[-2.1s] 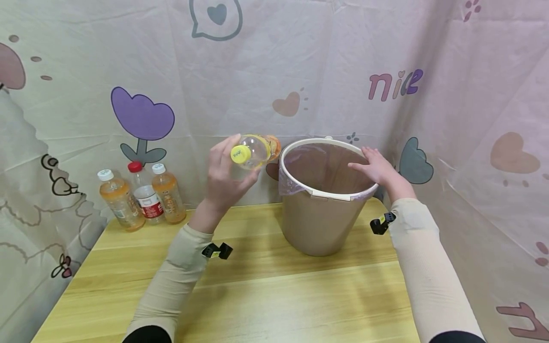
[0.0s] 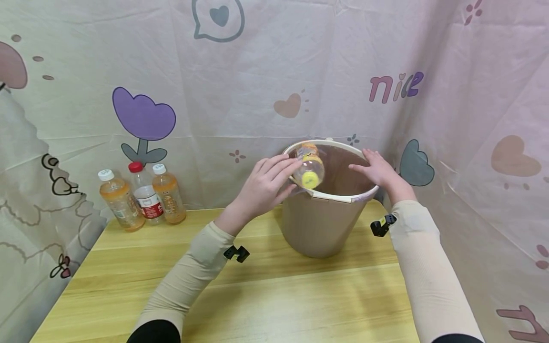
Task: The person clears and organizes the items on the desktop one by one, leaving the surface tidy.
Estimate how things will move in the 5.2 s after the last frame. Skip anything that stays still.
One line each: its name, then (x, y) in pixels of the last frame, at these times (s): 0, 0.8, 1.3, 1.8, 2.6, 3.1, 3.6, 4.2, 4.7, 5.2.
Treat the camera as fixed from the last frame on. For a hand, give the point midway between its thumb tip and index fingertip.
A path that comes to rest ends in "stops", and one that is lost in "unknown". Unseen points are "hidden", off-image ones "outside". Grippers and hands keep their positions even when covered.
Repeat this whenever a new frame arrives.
left hand: (294, 176) (290, 193) (270, 199) (242, 201) (192, 198) (169, 195) (154, 188) (152, 182) stops

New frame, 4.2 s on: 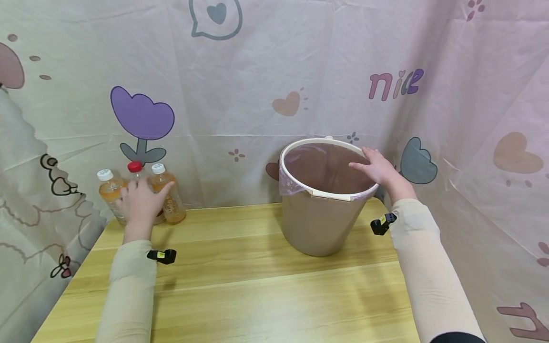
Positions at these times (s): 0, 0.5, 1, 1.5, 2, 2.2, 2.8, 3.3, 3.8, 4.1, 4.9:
orange-labeled bottle with white cap: (169, 195) (169, 195) (169, 195) (172, 193) (174, 193) (178, 194) (194, 197) (209, 193) (224, 185) (233, 178) (256, 165)
left hand: (151, 181) (152, 182) (153, 181) (156, 181) (161, 184) (166, 186) (184, 188) (201, 185) (218, 180) (227, 176) (253, 164)

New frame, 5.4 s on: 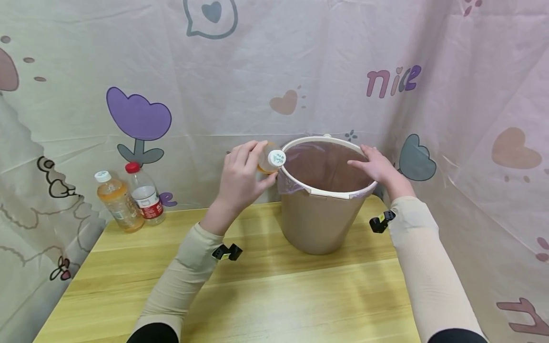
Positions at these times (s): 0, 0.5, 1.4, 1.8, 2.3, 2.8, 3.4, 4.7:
orange-labeled bottle with white cap: (268, 157) (278, 153) (294, 158) (298, 160) (301, 162) (329, 188) hidden hidden
left hand: (265, 158) (279, 160) (291, 170) (292, 170) (294, 170) (307, 189) (297, 196) (260, 207)

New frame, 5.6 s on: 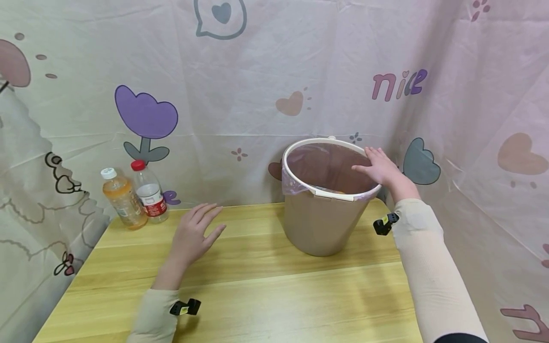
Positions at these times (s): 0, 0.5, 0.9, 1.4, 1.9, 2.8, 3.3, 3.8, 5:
left hand: (217, 219) (185, 222) (159, 223) (132, 214) (109, 202) (100, 187) (102, 188) (103, 190) (108, 204)

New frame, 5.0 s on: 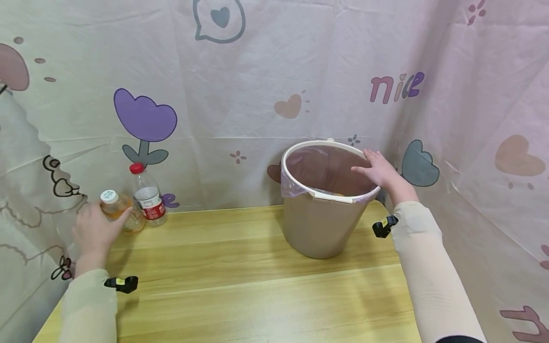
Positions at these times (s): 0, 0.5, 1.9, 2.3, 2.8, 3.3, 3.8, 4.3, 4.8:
orange-labeled bottle with white cap: (123, 212) (129, 216) (149, 219) (159, 213) (180, 202) (201, 192) (223, 183) (243, 172) (260, 162)
left hand: (106, 207) (113, 212) (135, 217) (148, 213) (170, 203) (194, 193) (217, 183) (235, 173) (252, 165)

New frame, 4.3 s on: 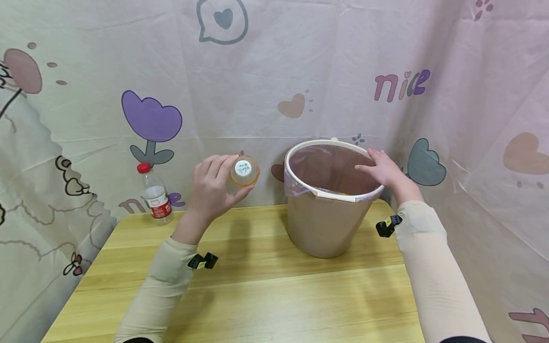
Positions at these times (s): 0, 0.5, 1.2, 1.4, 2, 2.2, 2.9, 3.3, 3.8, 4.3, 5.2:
orange-labeled bottle with white cap: (244, 171) (261, 161) (279, 156) (283, 155) (300, 157) (304, 160) (308, 163) (318, 178) stops
left hand: (238, 173) (254, 164) (276, 162) (281, 162) (296, 168) (299, 172) (304, 173) (313, 188) (308, 194) (293, 197) (250, 205)

